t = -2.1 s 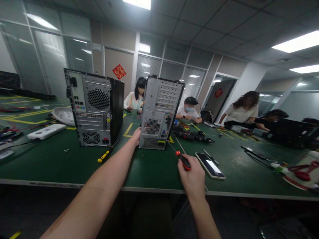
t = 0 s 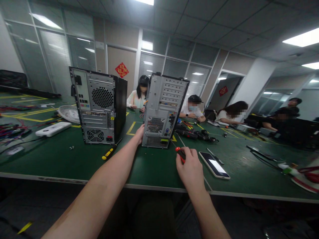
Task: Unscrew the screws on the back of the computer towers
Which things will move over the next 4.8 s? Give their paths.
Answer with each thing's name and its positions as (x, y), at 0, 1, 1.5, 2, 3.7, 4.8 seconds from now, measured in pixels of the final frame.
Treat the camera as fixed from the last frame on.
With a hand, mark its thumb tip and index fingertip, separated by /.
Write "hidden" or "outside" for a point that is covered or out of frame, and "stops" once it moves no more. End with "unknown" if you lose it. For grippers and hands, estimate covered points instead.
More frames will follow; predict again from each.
red and black screwdriver: (179, 151) (179, 152) (179, 149) (180, 150) (179, 142) (180, 145)
right hand: (180, 155)/(180, 151) (180, 160)/(180, 155) (181, 156)/(180, 151) (182, 153)/(182, 155) (182, 147)/(183, 144) (181, 149)/(183, 147)

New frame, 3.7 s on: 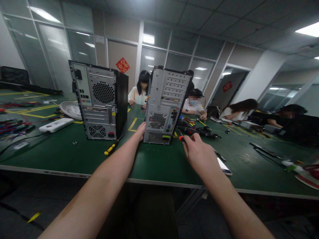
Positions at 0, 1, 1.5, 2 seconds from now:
red and black screwdriver: (181, 138) (182, 141) (182, 149) (185, 152)
right hand: (184, 143)/(185, 140) (184, 145)/(185, 143) (183, 153)/(186, 150) (185, 156)/(187, 155)

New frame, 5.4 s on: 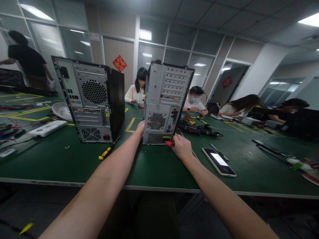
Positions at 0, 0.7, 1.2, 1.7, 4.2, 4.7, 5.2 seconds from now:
red and black screwdriver: (169, 143) (191, 148) (190, 153) (188, 152) (181, 147) stops
right hand: (170, 141)/(173, 141) (192, 154)/(194, 150) (192, 158)/(192, 152) (190, 157)/(190, 151) (185, 156)/(181, 150) (182, 152)/(181, 149) (182, 153)/(181, 150)

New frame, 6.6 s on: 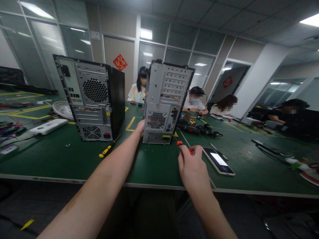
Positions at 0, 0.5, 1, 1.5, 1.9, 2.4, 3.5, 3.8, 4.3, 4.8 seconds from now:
red and black screwdriver: (180, 144) (182, 143) (182, 139) (182, 136) (184, 140) (183, 143) (182, 147) (181, 147) (179, 146) (178, 147)
right hand: (183, 153)/(180, 149) (185, 147)/(185, 146) (189, 147)/(182, 141) (186, 141)/(183, 138) (187, 141)/(188, 141) (187, 151)/(186, 146) (184, 155)/(183, 149) (182, 154)/(182, 151) (180, 151)/(179, 149) (174, 145)/(175, 144)

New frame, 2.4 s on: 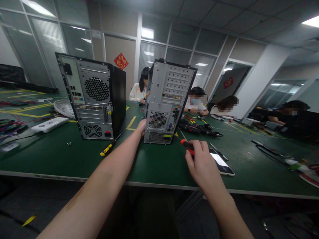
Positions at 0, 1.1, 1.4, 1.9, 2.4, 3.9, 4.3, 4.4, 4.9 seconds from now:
red and black screwdriver: (184, 143) (183, 147) (182, 147) (179, 145) (179, 146) (180, 140) (180, 142) (180, 143) (178, 141)
left hand: (152, 120)/(152, 119) (150, 118)/(149, 121) (154, 128)/(152, 124) (151, 126)/(149, 124) (151, 126)/(148, 125) (149, 125)/(147, 126) stops
right hand: (188, 150)/(187, 146) (185, 154)/(184, 149) (183, 154)/(182, 150) (181, 151)/(180, 148) (175, 145)/(176, 143) (182, 145)/(185, 138) (179, 145)/(184, 142) (178, 145)/(183, 144) (178, 148)/(178, 144)

